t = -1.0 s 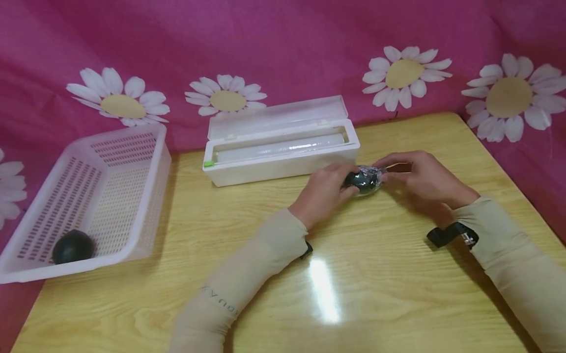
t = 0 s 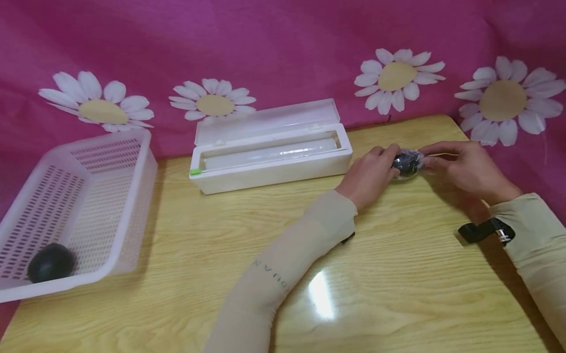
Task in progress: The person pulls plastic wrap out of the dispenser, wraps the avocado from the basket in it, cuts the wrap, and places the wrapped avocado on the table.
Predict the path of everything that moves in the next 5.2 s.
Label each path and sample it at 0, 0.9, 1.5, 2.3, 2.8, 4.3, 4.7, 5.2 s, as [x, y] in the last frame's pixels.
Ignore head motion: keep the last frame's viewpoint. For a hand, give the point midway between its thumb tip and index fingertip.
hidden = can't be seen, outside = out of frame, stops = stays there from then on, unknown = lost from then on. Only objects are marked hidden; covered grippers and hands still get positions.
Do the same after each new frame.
plastic-wrapped avocado: [406, 164] [416, 155] [406, 151] [398, 145] [380, 144] stops
left hand: [398, 164] [407, 153] [355, 148] [270, 151] [246, 157] [246, 166] [245, 164] [244, 162]
right hand: [417, 157] [431, 143] [429, 134] [413, 122] [367, 127] [307, 156] [308, 155] [310, 151]

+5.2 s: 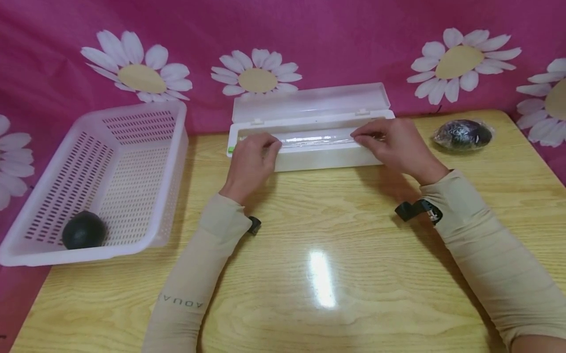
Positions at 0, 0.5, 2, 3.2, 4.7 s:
clear plastic wrap sheet: [317, 140] [316, 139] [319, 136] [318, 134] [331, 125]
left hand: [284, 145] [282, 143] [279, 142] [267, 138] [252, 125]
right hand: [356, 139] [356, 136] [365, 132] [369, 127] [397, 107]

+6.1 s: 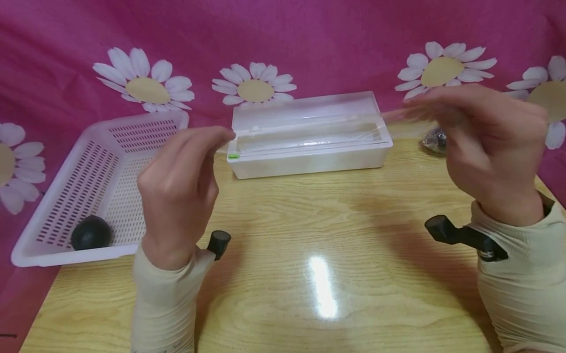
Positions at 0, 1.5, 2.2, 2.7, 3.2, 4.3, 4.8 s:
clear plastic wrap sheet: [310, 134] [317, 182] [315, 213] [314, 220] stops
left hand: [230, 137] [232, 220] [250, 278] [266, 291] [273, 293] [271, 299] [271, 298]
right hand: [429, 104] [434, 190] [399, 254] [380, 270] [378, 279] [384, 290] [388, 297]

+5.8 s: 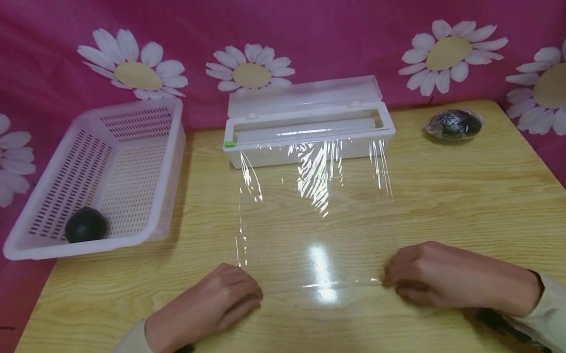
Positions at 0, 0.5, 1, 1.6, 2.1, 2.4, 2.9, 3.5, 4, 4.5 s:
bare dark green avocado: [87, 226] [87, 226] [87, 226] [87, 226] [87, 226] [87, 226] [87, 226] [87, 226] [93, 223] [99, 219]
left hand: [265, 296] [266, 302] [258, 289] [205, 240] [141, 211] [121, 208] [126, 210] [125, 219] [118, 225] [124, 216]
right hand: [389, 286] [392, 292] [376, 244] [354, 211] [356, 215] [356, 212] [355, 208] [357, 210] stops

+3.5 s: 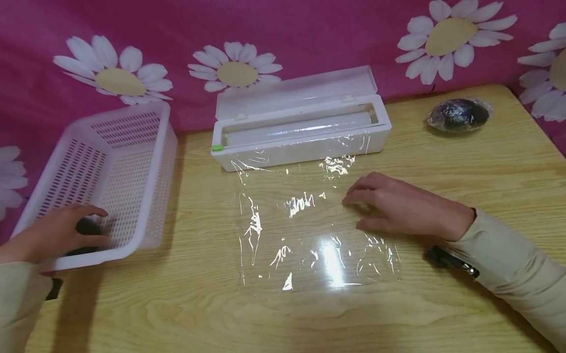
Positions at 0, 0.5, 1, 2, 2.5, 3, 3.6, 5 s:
bare dark green avocado: [86, 233] [88, 231] [92, 227] [96, 212] [95, 202] [98, 195] [106, 192] [184, 195]
left hand: [120, 226] [114, 232] [119, 222] [117, 210] [119, 199] [118, 187] [127, 185] [202, 190]

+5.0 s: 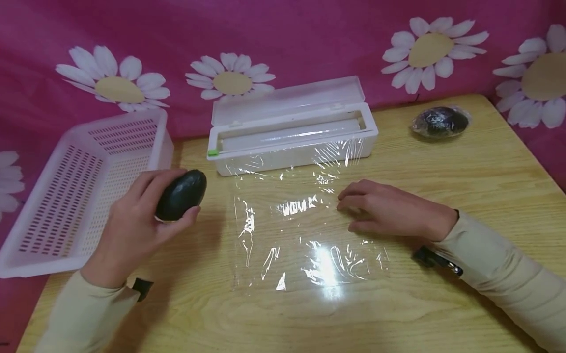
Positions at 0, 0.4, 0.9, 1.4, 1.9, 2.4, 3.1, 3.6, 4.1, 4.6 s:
bare dark green avocado: [181, 195] [209, 198] [249, 210] [278, 222] [295, 226] [304, 226] stops
left hand: [198, 192] [226, 195] [264, 207] [292, 220] [307, 226] [317, 225] [320, 227] [320, 224] [306, 222] [275, 236]

